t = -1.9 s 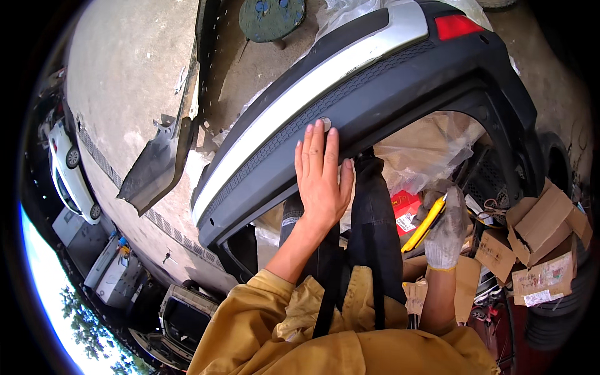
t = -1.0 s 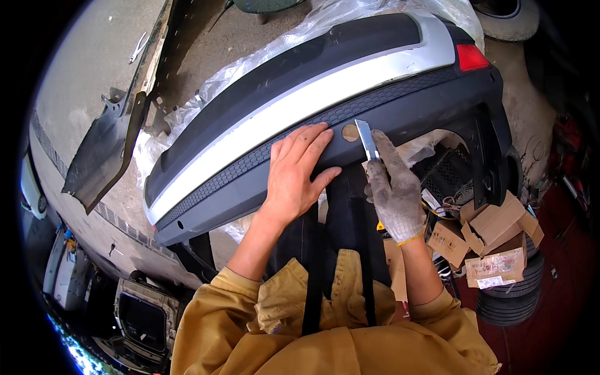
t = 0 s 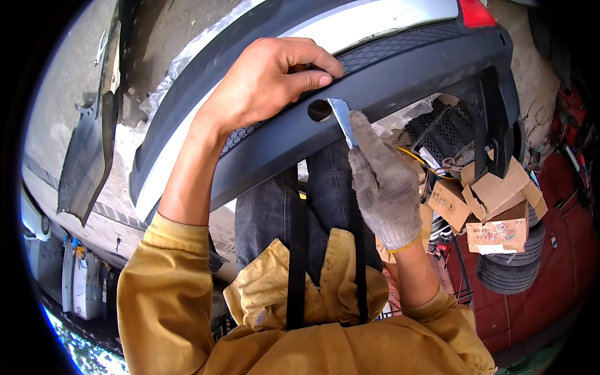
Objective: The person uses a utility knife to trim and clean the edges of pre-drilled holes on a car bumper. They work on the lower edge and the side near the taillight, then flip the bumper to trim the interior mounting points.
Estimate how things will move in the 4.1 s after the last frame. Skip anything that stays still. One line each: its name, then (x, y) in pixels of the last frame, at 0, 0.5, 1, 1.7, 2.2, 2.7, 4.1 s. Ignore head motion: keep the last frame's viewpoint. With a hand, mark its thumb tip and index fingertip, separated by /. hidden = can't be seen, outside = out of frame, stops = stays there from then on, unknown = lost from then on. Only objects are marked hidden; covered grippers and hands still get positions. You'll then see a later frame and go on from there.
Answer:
yellow utility knife: (356, 152) (355, 149) (362, 151) (354, 162) (337, 169) (355, 202) (337, 139)
left hand: (328, 77)/(334, 71) (330, 82)/(336, 76) (323, 101)/(345, 96) (315, 104)/(340, 104) (322, 103)/(340, 103) (346, 167)/(340, 153) (294, 167)/(280, 109)
right hand: (358, 154)/(357, 117) (354, 152)/(356, 112) (369, 156)/(359, 119) (359, 165)/(355, 129) (341, 174)/(347, 139) (351, 208)/(357, 181) (341, 142)/(339, 107)

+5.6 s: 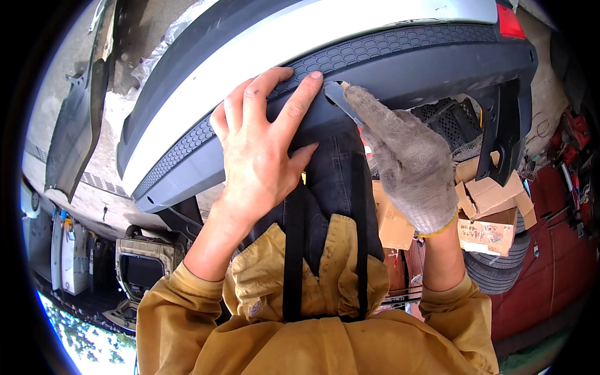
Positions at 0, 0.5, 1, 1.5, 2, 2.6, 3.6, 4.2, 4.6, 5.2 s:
yellow utility knife: (363, 125) (362, 120) (406, 158) (395, 183) (326, 161) (327, 156) (318, 158) (332, 163) (321, 158) (331, 163)
left hand: (298, 146)/(318, 77) (301, 146)/(322, 84) (315, 130)/(317, 98) (330, 133)/(327, 127) (294, 139)/(306, 102) (296, 135)/(318, 95) (294, 142)/(321, 99) (298, 143)/(324, 102) (297, 142)/(317, 97) (301, 142)/(320, 103)
right hand: (370, 134)/(354, 92) (387, 141)/(355, 92) (402, 153)/(407, 121) (394, 186)/(387, 152) (304, 162)/(325, 147) (302, 152)/(326, 151) (298, 152)/(311, 149) (312, 156)/(326, 151) (302, 154)/(314, 151) (309, 158)/(326, 155)

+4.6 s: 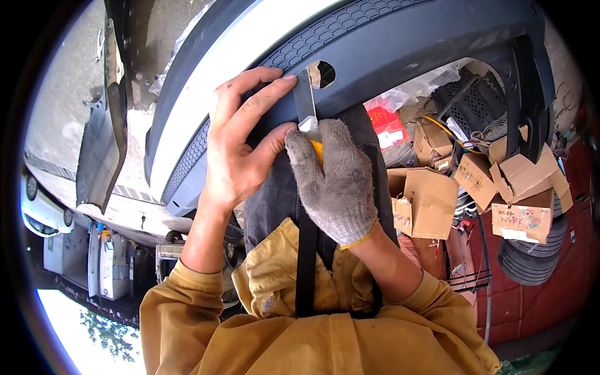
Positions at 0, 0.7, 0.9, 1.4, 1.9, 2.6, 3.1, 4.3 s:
yellow utility knife: (315, 143) (324, 148) (328, 148) (342, 150) (389, 149) (480, 125) (524, 42) (526, 33)
left hand: (288, 130)/(293, 81) (292, 130)/(300, 86) (291, 131)/(303, 88) (292, 129)/(314, 91) (327, 102)/(320, 75) (290, 61)/(274, 86) unknown
right hand: (293, 142)/(308, 137) (299, 145)/(319, 140) (305, 147)/(322, 141) (314, 148)/(336, 143) (380, 138)/(382, 145) (469, 122)/(489, 103) (521, 42)/(524, 27) (527, 32)/(521, 24)

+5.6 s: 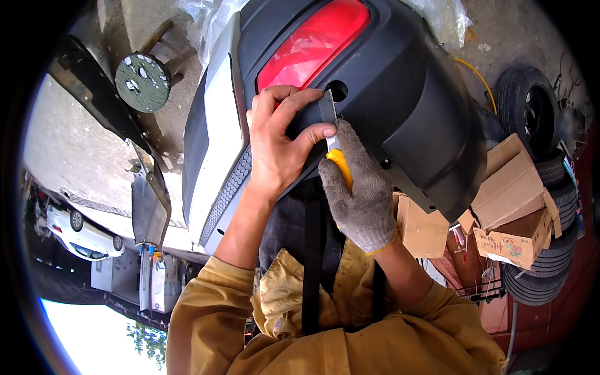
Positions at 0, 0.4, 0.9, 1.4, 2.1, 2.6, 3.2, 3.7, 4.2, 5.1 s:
yellow utility knife: hidden (350, 156) (342, 156) (347, 157) (376, 146) (381, 145) (385, 140) (424, 108) (367, 123) (366, 121)
left hand: (334, 133)/(314, 94) (342, 132)/(320, 89) (339, 131)/(317, 89) (340, 135)/(312, 86) (354, 124)/(314, 81) (355, 126)/(317, 80) (359, 125)/(316, 80) (360, 136)/(350, 78) (326, 140)/(325, 104) (338, 140)/(333, 95)

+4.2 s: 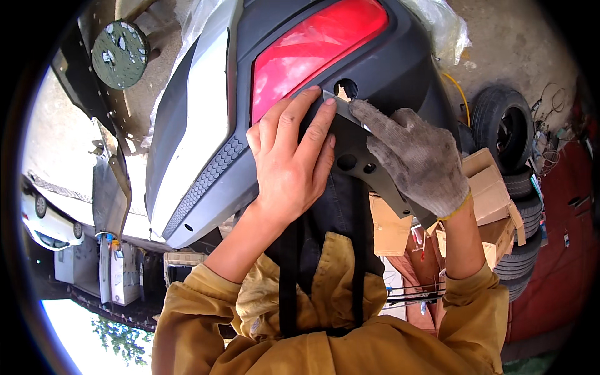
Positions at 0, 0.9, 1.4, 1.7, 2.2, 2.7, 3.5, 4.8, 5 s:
yellow utility knife: (370, 129) (365, 126) (359, 120) (372, 125) (379, 104) (402, 135) (390, 156) hidden hidden
left hand: (323, 140)/(332, 104) (333, 141)/(340, 95) (338, 135)/(341, 87) (356, 137)/(355, 90) (349, 120)/(342, 77) (344, 57)/(334, 53) (340, 105)/(344, 89) (360, 78)/(348, 62) (344, 77)/(334, 60)
right hand: (373, 143)/(358, 105) (369, 148)/(362, 115) (362, 140)/(360, 100) (373, 142)/(376, 104) (382, 127)/(387, 93) (398, 149)/(416, 115) (385, 167)/(406, 138) (434, 229)/(458, 183) (443, 214)/(459, 175)

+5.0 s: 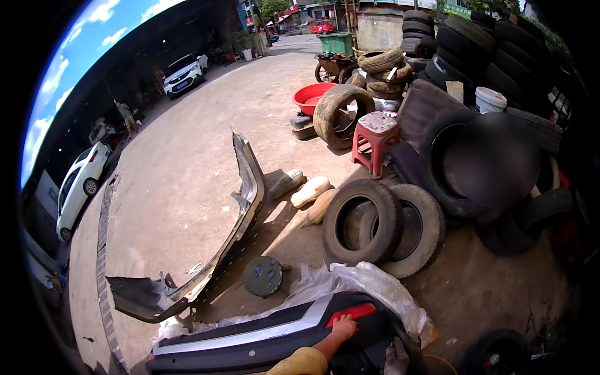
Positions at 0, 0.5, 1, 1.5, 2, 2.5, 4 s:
yellow utility knife: hidden (324, 361) outside outside outside (149, 373) outside
left hand: (358, 330)/(356, 326) (282, 351)/(280, 346) outside outside outside (150, 374)/(153, 374) (151, 368)/(153, 372)
right hand: (390, 348)/(396, 339) (317, 365)/(320, 351) outside outside outside/(174, 371) outside/(148, 366) outside/(150, 369)

